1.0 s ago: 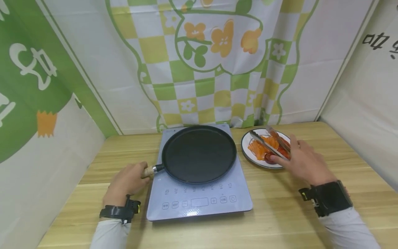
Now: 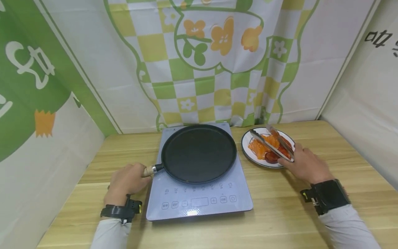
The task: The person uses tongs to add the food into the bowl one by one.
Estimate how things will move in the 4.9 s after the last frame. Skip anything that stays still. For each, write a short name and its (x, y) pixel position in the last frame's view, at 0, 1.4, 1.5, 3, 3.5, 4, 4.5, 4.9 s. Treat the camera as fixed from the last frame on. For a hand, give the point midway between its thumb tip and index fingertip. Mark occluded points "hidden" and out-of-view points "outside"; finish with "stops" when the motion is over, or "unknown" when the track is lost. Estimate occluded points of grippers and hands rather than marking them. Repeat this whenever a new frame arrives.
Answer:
metal tongs with red handles: (287, 153) (289, 154) (289, 153) (294, 150) (296, 152) (297, 153) (296, 154) (295, 157)
right hand: (279, 153) (282, 156) (281, 155) (284, 158) (289, 157) (292, 159) (291, 162) (290, 164)

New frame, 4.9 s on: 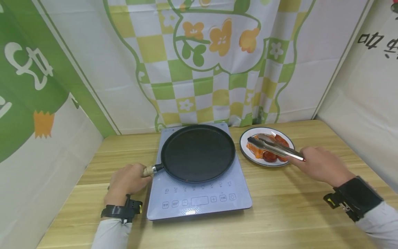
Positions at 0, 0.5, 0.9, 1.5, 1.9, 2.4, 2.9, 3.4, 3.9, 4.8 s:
metal tongs with red handles: (292, 154) (291, 156) (291, 156) stops
right hand: (287, 162) (284, 164) (283, 162) (281, 162) (284, 164) (281, 163) stops

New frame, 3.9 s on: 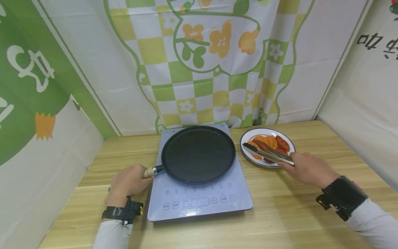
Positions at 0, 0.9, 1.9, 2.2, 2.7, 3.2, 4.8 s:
metal tongs with red handles: (286, 159) (289, 159) (288, 158) (288, 158) (286, 159) (290, 158) (295, 157)
right hand: (277, 165) (280, 163) (278, 160) (278, 160) (275, 162) (280, 163) (285, 161)

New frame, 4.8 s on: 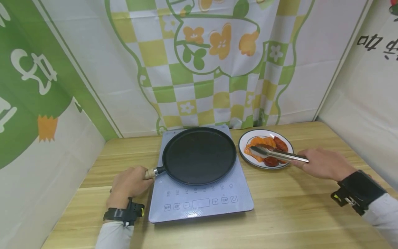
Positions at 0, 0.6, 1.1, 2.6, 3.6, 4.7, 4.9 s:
metal tongs with red handles: (295, 158) (295, 159) (294, 158) (295, 154) (287, 149) (273, 148) (271, 149)
orange salmon slice: (253, 151) (254, 151) (254, 150) (252, 143) (242, 139) (229, 142) (227, 142)
right hand: (285, 162) (285, 162) (286, 163) (285, 159) (278, 155) (265, 154) (263, 156)

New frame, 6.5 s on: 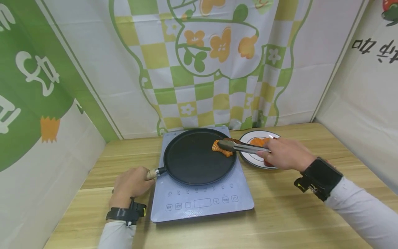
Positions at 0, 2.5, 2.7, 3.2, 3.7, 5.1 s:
metal tongs with red handles: (261, 150) (281, 150) (282, 151) (284, 153) stops
right hand: (256, 155) (275, 157) (275, 158) (278, 159) (280, 161) (281, 162)

